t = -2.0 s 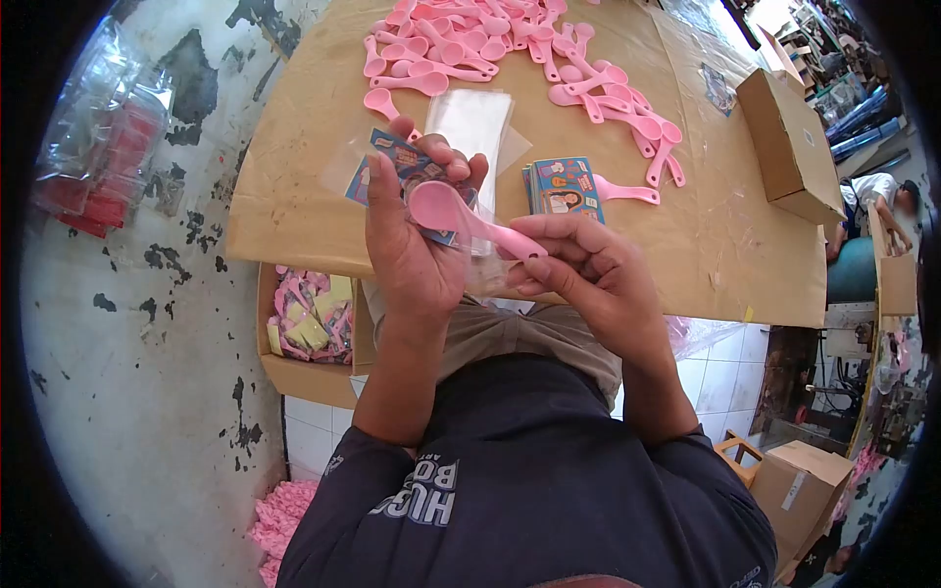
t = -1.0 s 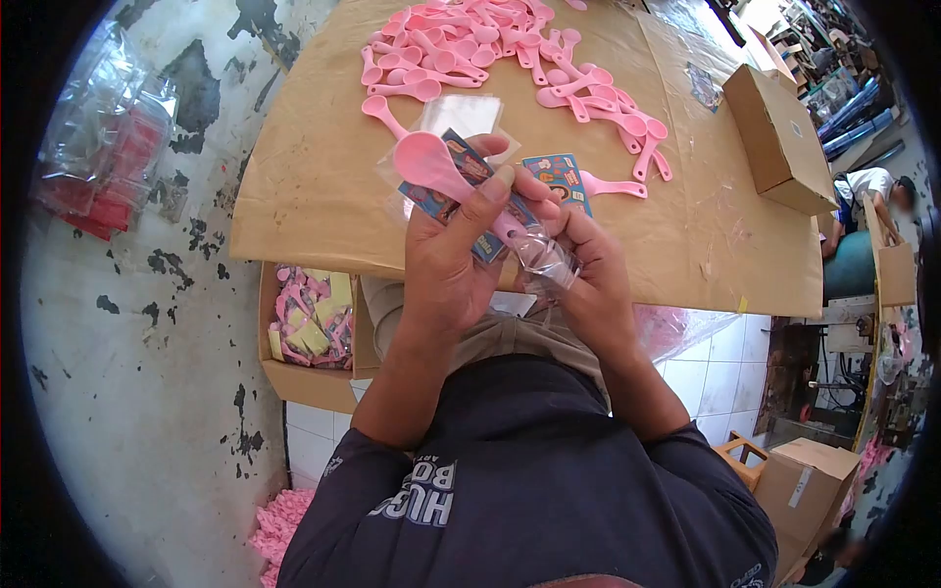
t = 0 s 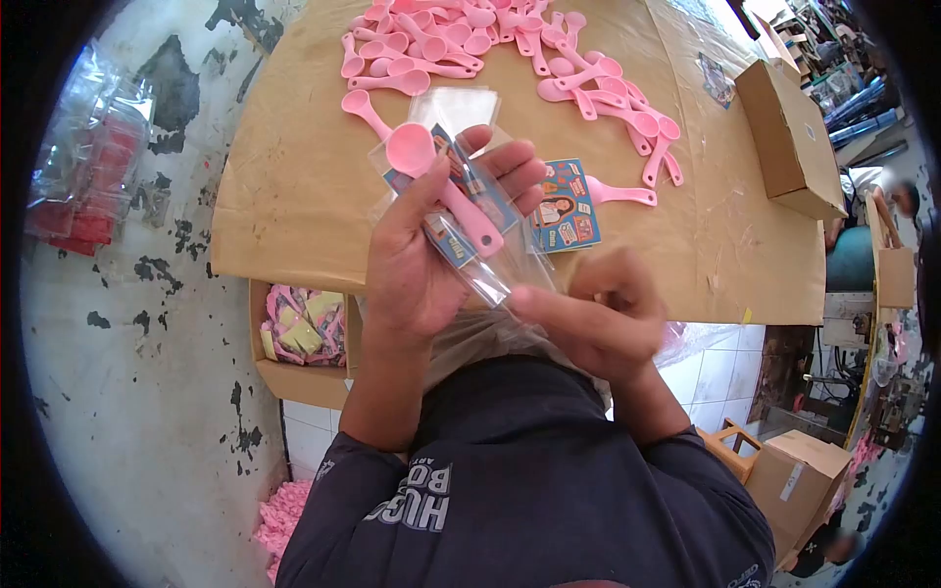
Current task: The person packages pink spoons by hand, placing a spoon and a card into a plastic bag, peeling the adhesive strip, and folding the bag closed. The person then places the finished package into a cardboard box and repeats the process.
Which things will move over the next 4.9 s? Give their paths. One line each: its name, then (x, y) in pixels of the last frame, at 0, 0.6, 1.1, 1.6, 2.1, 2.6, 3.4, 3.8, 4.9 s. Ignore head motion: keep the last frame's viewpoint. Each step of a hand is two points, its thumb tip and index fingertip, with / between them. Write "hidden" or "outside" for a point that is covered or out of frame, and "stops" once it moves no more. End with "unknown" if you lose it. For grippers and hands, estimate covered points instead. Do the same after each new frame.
pink plastic spoon: (441, 185) (511, 236) (537, 226) (555, 254) (549, 221) (549, 182) (531, 156) (530, 163) (522, 190)
clear bag with picture card: (453, 198) (508, 262) (532, 273) (550, 297) (537, 245) (542, 202) (533, 181) (532, 197) (522, 211)
left hand: (426, 153)/(482, 121) (456, 171)/(533, 159) (564, 267)/(561, 206) (590, 297)/(591, 204) (555, 227)/(554, 158) (566, 158)/(556, 86) (539, 119)/(543, 103) (528, 129)/(533, 106) (510, 193)/(508, 123)
right hand: (543, 299)/(524, 285) (532, 267)/(515, 242) (595, 260)/(628, 197) (631, 229)/(653, 208) (706, 112)/(719, 99) (603, 96)/(612, 65) (624, 129)/(614, 120) (595, 135)/(586, 122) (570, 153)/(582, 103)

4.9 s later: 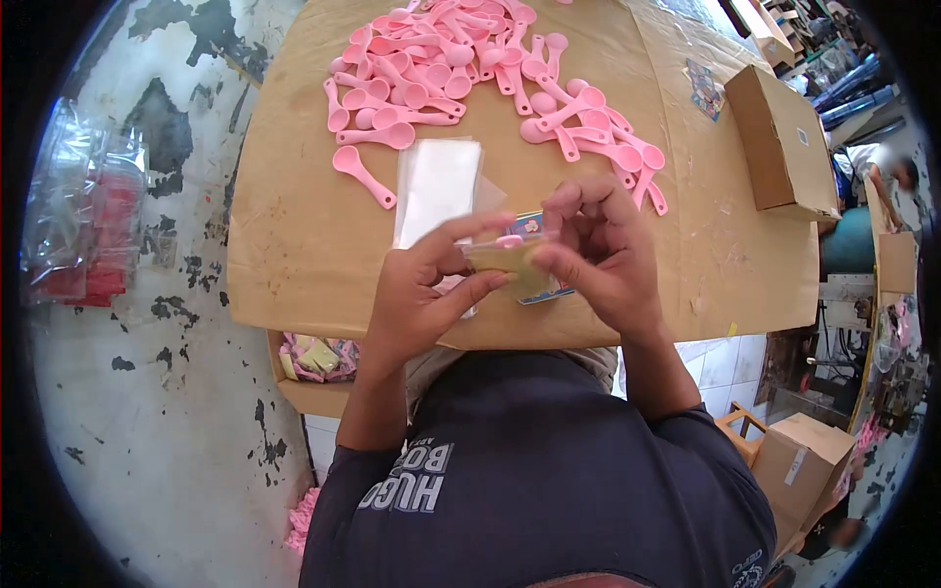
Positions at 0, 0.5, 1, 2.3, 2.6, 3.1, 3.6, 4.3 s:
pink plastic spoon: (509, 241) (299, 224) stops
clear bag with picture card: (509, 265) (305, 230) stops
blue picture card: (532, 228) (532, 228) (545, 249) (421, 228) (405, 252) (457, 241) (487, 243) (436, 241)
clear plastic bag: hidden (436, 227) (436, 227) (406, 241) (313, 234) (359, 230) (436, 222) (443, 230)
left hand: (492, 270)/(487, 202) (291, 266)/(296, 235) (414, 224)/(392, 232) (368, 240)/(380, 238) (329, 234)/(333, 222) (358, 228)/(361, 199) (432, 219)/(434, 189) (436, 221)/(411, 158)
right hand: (541, 244)/(553, 189) (575, 237)/(596, 219) (553, 253)/(580, 254) (445, 232)/(462, 229) (430, 255)/(455, 244) (494, 244)/(495, 239) (504, 251)/(502, 241) (483, 238)/(478, 230)

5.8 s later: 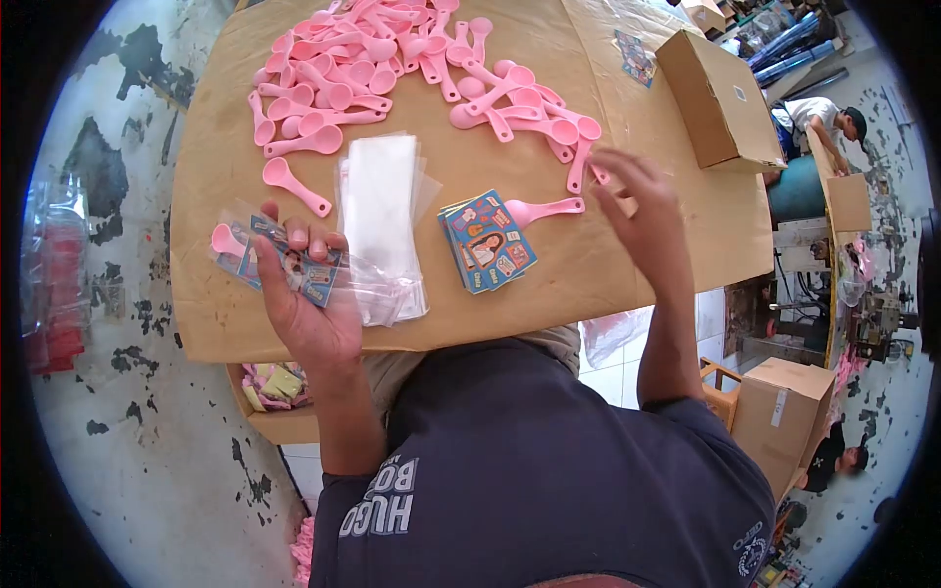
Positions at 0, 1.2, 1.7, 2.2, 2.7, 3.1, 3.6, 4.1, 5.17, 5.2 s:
pink plastic spoon: (541, 209) (415, 266) (380, 283) (387, 315) (531, 349) (473, 310) (489, 321) (473, 326) (445, 297) (438, 293)
blue picture card: (294, 262) (337, 236) (402, 275) (403, 303) (483, 350) (472, 332) (479, 346) (468, 349) (451, 328) (445, 325)
clear plastic bag: (312, 268) (365, 248) (414, 288) (426, 325) (541, 337) (471, 314) (479, 330) (471, 331) (451, 323) (447, 320)
left hand: (253, 241)/(271, 198) (306, 245)/(329, 183) (359, 288)/(389, 231) (361, 318)/(401, 263) (406, 344)/(446, 271) (478, 331)/(475, 283) (489, 340)/(463, 276) (473, 344)/(442, 272) (442, 320)/(433, 281) (433, 314)/(428, 283)
right hand: (613, 177)/(607, 156) (483, 287)/(479, 253) (450, 330)/(474, 284) (510, 358)/(507, 352) (512, 386)/(515, 352) (497, 335)/(511, 265) (502, 289)/(500, 279) (586, 223)/(606, 208) (638, 204)/(641, 201) (648, 205)/(651, 204)

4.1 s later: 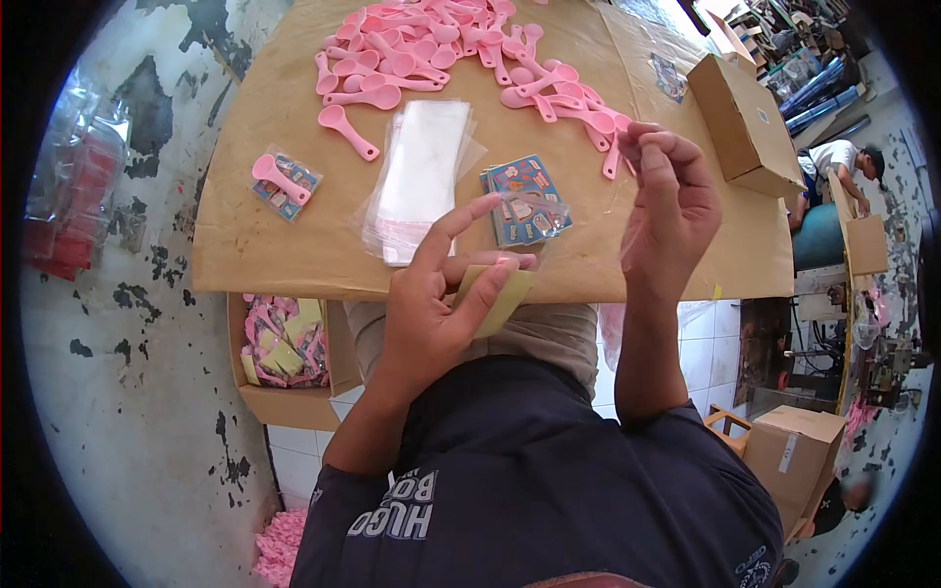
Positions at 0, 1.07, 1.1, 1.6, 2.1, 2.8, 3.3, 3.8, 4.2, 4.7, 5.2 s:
pink plastic spoon: (507, 263) (481, 236) (475, 231) (481, 221) (490, 228) (515, 217) (298, 151) stops
blue picture card: (496, 298) (480, 276) (475, 272) (490, 259) (497, 274) (510, 254) (304, 157) stops
clear plastic bag: (501, 279) (482, 270) (477, 268) (490, 258) (498, 270) (514, 249) (304, 157) stops
blue picture card: (525, 200) (525, 200) (525, 200) (525, 200) (525, 200) (525, 200) (525, 200) (529, 186) (578, 168) (598, 191) (579, 195)
clear plastic bag: hidden hidden hidden hidden hidden hidden (417, 178) (417, 178) (400, 174) (363, 157) (369, 157)
left hand: (508, 267)/(487, 193) (480, 234)/(476, 201) (473, 226)/(471, 201) (467, 223)/(469, 196) (449, 231)/(458, 222) (478, 266)/(481, 226) (264, 187)/(264, 160) (388, 184)/(373, 194) (362, 172)/(354, 169) (336, 172)/(340, 174) (367, 179)/(367, 162)
right hand: (626, 153)/(643, 141) (671, 148)/(674, 141) (680, 152)/(683, 146) (517, 214)/(509, 197) (535, 217)/(523, 222) (527, 230)/(555, 172) (552, 192)/(573, 178) (535, 188)/(563, 194) (577, 165)/(586, 179) (602, 190)/(594, 190) (591, 217)/(588, 205)

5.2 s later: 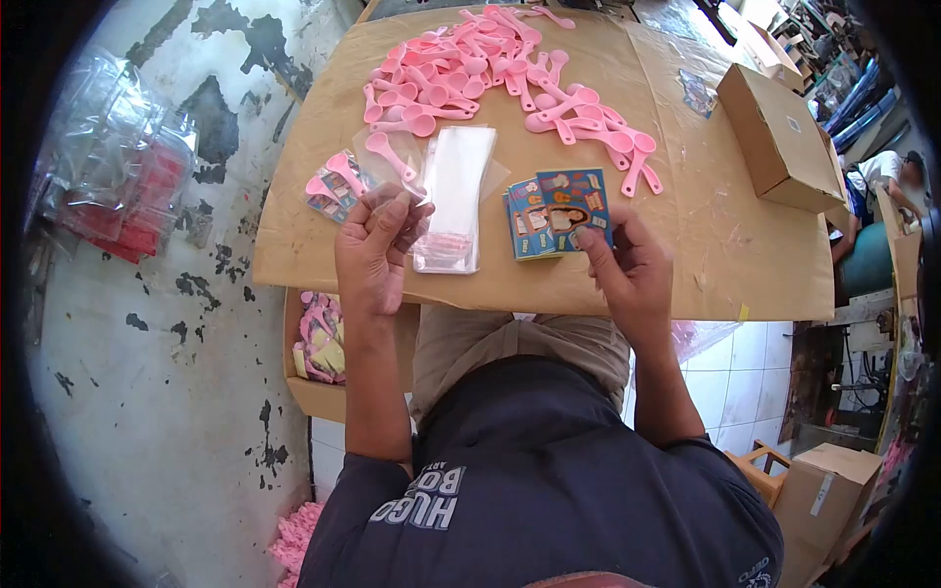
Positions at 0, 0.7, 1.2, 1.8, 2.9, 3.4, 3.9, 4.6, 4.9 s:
blue picture card: (573, 209) (521, 228) (496, 234) (435, 191) (409, 201) (431, 188) (408, 205) (382, 210) (348, 202)
clear plastic bag: (393, 179) (451, 199) (461, 202) (448, 198) (452, 220) (454, 206) (429, 219) (403, 221) (370, 205)
pink plastic spoon: (638, 160) (638, 160) (638, 160) (638, 160) (638, 160) (638, 160) (640, 156) (672, 159) (603, 192)
left hand: (394, 197)/(396, 182) (437, 202)/(434, 173) (457, 208)/(463, 181) (468, 217)/(467, 195) (445, 197)/(442, 138) (440, 175)/(468, 139) (381, 187)/(407, 155) (362, 195)/(387, 162) (317, 193)/(337, 149)
right hand: (585, 229)/(586, 219) (549, 237)/(544, 231) (526, 250)/(525, 241) (502, 217)/(508, 203) (489, 234)/(517, 231) (509, 236)/(495, 223) (631, 172)/(650, 181) (679, 170)/(693, 174) (605, 214)/(610, 208)

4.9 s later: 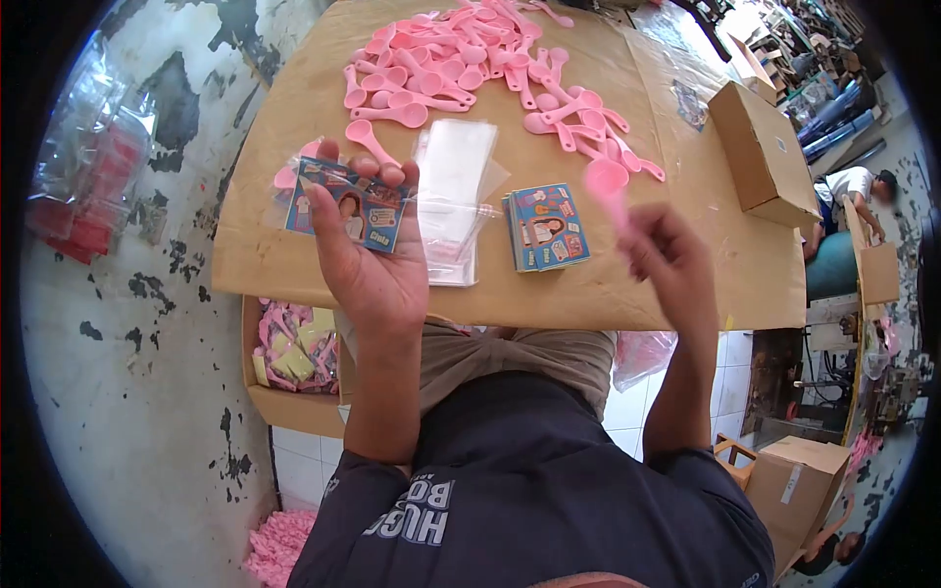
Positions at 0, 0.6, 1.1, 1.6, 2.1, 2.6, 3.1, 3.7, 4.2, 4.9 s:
blue picture card: (347, 206) (411, 202) (467, 216) (478, 214) (542, 270) (522, 264) (545, 285) (558, 293) (562, 307) (568, 308)
clear plastic bag: (379, 212) (433, 215) (476, 230) (493, 239) (575, 322) (526, 243) (551, 262) (562, 266) (566, 282) (573, 286)
pink plastic spoon: (616, 206) (473, 234) (451, 202) (464, 204) (553, 253) (552, 217) (566, 251) (579, 258) (585, 276) (590, 277)
left hand: (306, 191)/(332, 136) (371, 186)/(409, 139) (432, 186)/(472, 153) (445, 168)/(497, 145) (477, 184)/(533, 173) (528, 224)/(514, 175) (558, 258)/(547, 187) (569, 259)/(550, 189) (572, 279)/(561, 203) (579, 280)/(570, 209)
right hand: (624, 231)/(626, 223) (548, 272)/(545, 233) (545, 272)/(561, 239) (712, 203)/(728, 170) (564, 272)/(553, 244) (592, 225)/(629, 169) (583, 201)/(593, 177) (614, 210)/(623, 189) (595, 215)/(605, 198) (611, 224)/(616, 204)

